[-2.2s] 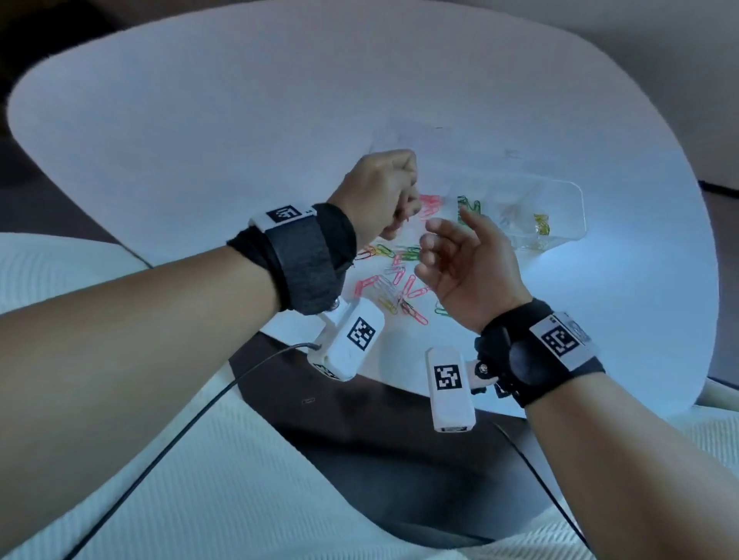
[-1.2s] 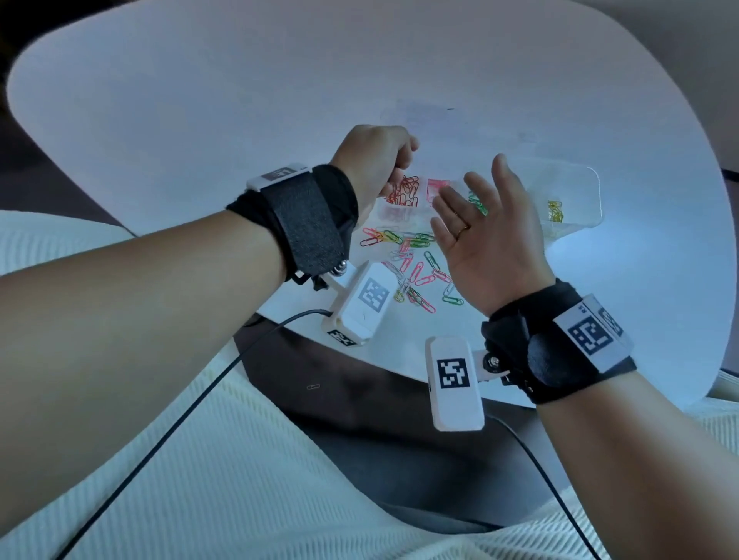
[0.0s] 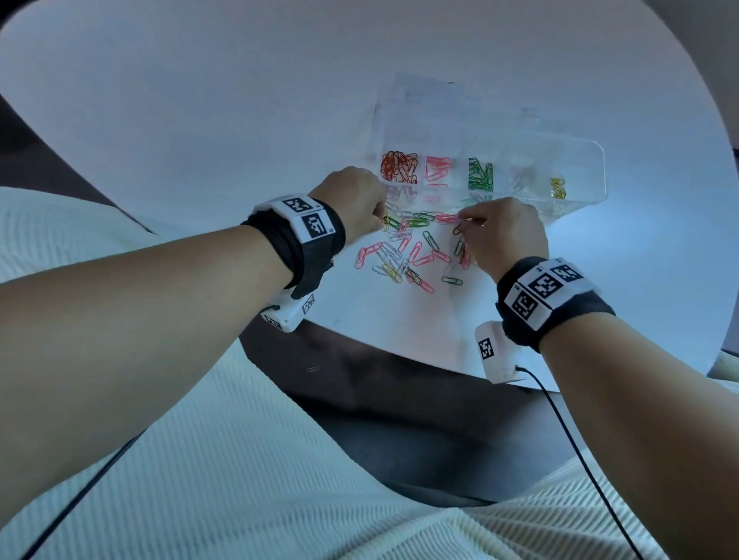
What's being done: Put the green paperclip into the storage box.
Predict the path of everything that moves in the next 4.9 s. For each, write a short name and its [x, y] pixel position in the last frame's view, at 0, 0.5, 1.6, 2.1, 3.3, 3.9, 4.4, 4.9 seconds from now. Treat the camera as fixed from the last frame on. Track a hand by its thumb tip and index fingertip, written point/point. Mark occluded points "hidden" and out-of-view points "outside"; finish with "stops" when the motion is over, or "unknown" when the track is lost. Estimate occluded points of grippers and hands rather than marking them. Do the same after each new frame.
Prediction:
left hand: [378, 216]/[379, 220] [371, 213]/[383, 213] [395, 215]/[391, 230] [403, 219]/[397, 230] [419, 160]/[427, 164] [365, 259]/[368, 242] [374, 239]/[375, 235] [383, 205]/[382, 216]
right hand: [469, 217]/[457, 213] [470, 235]/[466, 229] [544, 241]/[567, 235] [502, 244]/[506, 258] [459, 247]/[442, 240] [416, 262]/[427, 269] [416, 261]/[436, 265] [422, 252]/[437, 252]

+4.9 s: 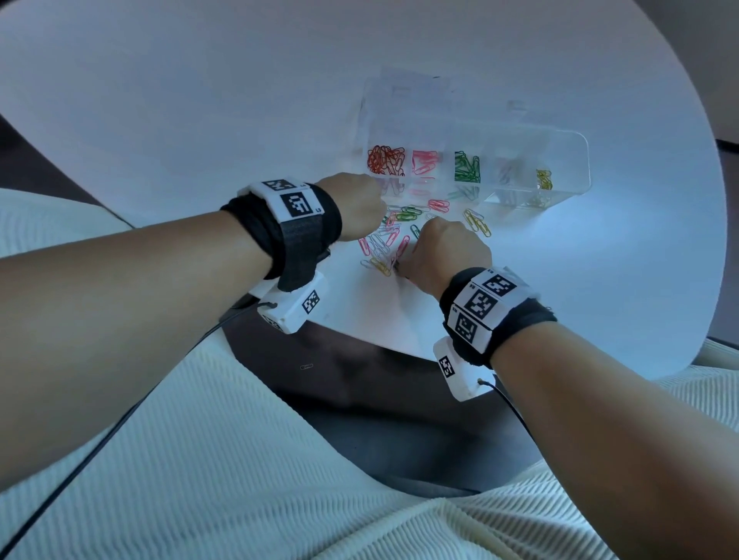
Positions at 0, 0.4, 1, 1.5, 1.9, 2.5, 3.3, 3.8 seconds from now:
left hand: [370, 199]/[369, 210] [370, 238]/[367, 229] [360, 239]/[357, 240] [376, 218]/[377, 216] [390, 209]/[395, 217] [397, 235]/[406, 228] [379, 248]/[370, 242] [387, 192]/[390, 185]
right hand: [410, 245]/[425, 245] [424, 242]/[426, 253] [419, 245]/[399, 241] [408, 252]/[429, 256] [452, 248]/[461, 257] [461, 254]/[471, 256] [466, 246]/[482, 246] [474, 186]/[465, 173]

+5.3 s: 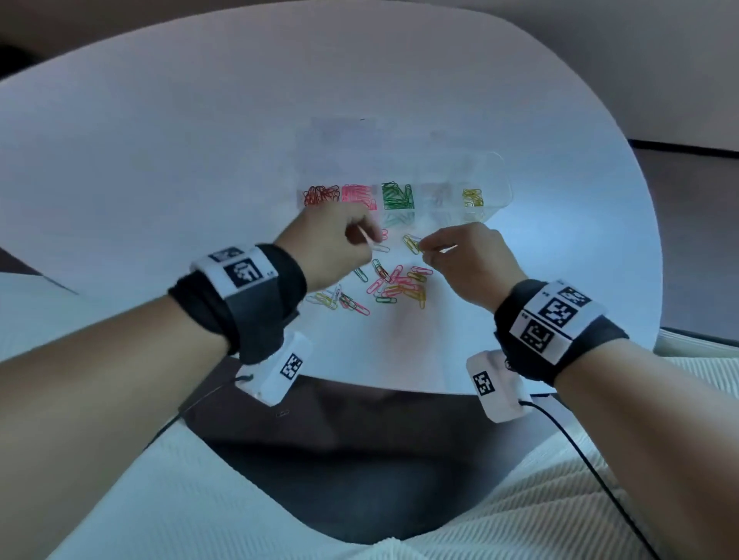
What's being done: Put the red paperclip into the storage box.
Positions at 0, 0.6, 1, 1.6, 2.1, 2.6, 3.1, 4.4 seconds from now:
left hand: [368, 247]/[383, 241] [377, 282]/[385, 282] [360, 254]/[378, 254] [357, 276]/[364, 287] [366, 309]/[372, 295] [362, 296]/[366, 291] [357, 289]/[361, 279] [344, 170]/[354, 172]
right hand: [430, 249]/[420, 245] [429, 276]/[424, 262] [449, 254]/[434, 260] [408, 270]/[410, 260] [411, 271]/[416, 271] [424, 258]/[420, 258] [435, 263]/[438, 256] [405, 127]/[376, 163]

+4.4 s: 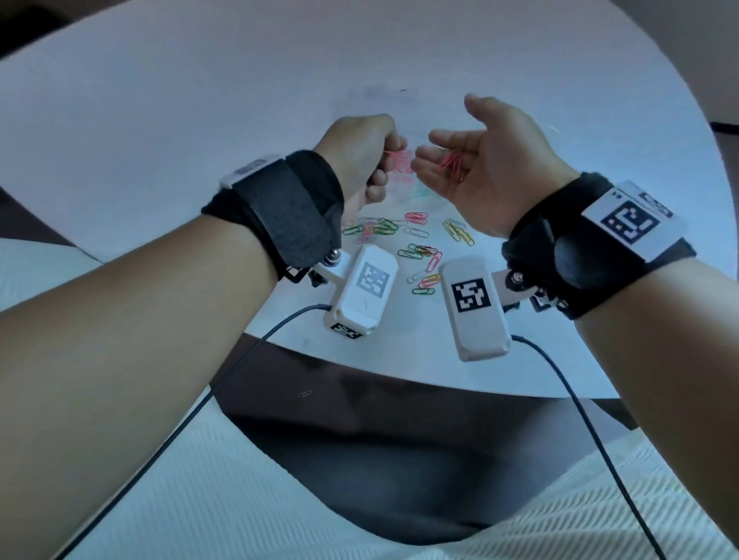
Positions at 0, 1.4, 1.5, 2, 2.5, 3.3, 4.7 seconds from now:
left hand: [391, 147]/[402, 149] [378, 274]/[379, 264] [379, 284]/[384, 271] [369, 282]/[377, 281] [361, 273]/[373, 268] [377, 233]/[387, 233] [376, 241]/[369, 237]
right hand: [463, 99]/[426, 140] [465, 256]/[464, 250] [467, 261]/[466, 255] [451, 268]/[459, 270] [464, 256]/[448, 266] [435, 266]/[445, 271] [443, 273]/[448, 267]

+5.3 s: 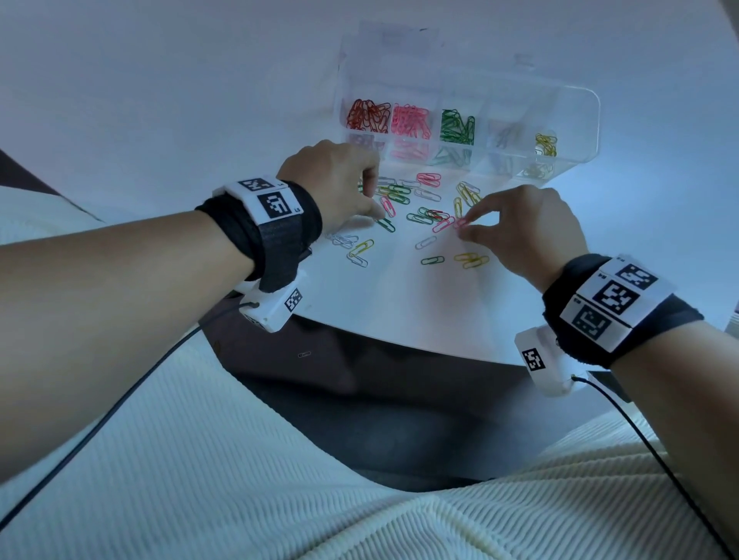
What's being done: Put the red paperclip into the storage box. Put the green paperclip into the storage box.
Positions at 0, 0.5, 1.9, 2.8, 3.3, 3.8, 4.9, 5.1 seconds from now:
green paperclip: [386, 224] [386, 224] [386, 224] [386, 224] [386, 224] [386, 224] [391, 247] hidden
left hand: [390, 211]/[369, 193] [391, 208]/[384, 207] [413, 172]/[404, 184] [400, 187]/[423, 205] [364, 123]/[407, 116] [410, 61]/[416, 76] [386, 242]/[397, 239] [385, 237]/[396, 233]
right hand: [455, 223]/[466, 220] [452, 229]/[463, 230] [446, 230]/[445, 229] [452, 255]/[471, 257] [460, 116]/[479, 103] [455, 44]/[426, 107] [433, 262]/[429, 246] [434, 262]/[424, 242]

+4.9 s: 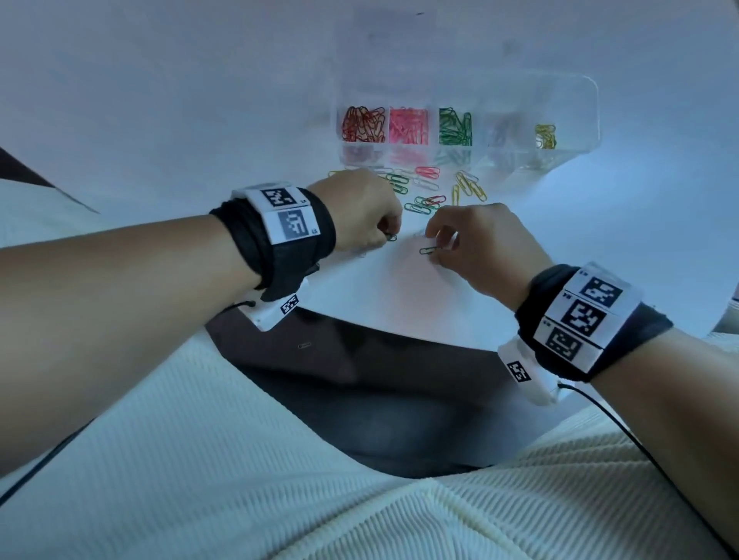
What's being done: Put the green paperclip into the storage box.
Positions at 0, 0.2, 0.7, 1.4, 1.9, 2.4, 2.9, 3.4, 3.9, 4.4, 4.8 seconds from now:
green paperclip: [417, 208] [417, 208] [417, 208] [417, 208] [417, 208] [417, 208] [410, 224] [405, 237] hidden hidden hidden
green paperclip: [426, 202] [426, 202] [426, 202] [430, 226] [431, 226] hidden hidden hidden hidden hidden hidden
left hand: [385, 232]/[396, 229] [384, 227]/[395, 224] [388, 181]/[386, 195] [387, 199]/[404, 180] [383, 200]/[392, 203] [376, 186]/[368, 195] [379, 202]/[381, 198] [378, 192]/[388, 193] [378, 209]/[375, 206] [420, 175]/[419, 178] [449, 99]/[443, 127]
right hand: [432, 252]/[428, 236] [433, 252]/[423, 232] [462, 209]/[443, 218] [431, 222]/[430, 209] [438, 231]/[446, 235] [460, 210]/[484, 209] [424, 232]/[419, 220] [412, 232]/[409, 212] [420, 258]/[434, 254] [507, 162]/[523, 147] [544, 53]/[494, 104]

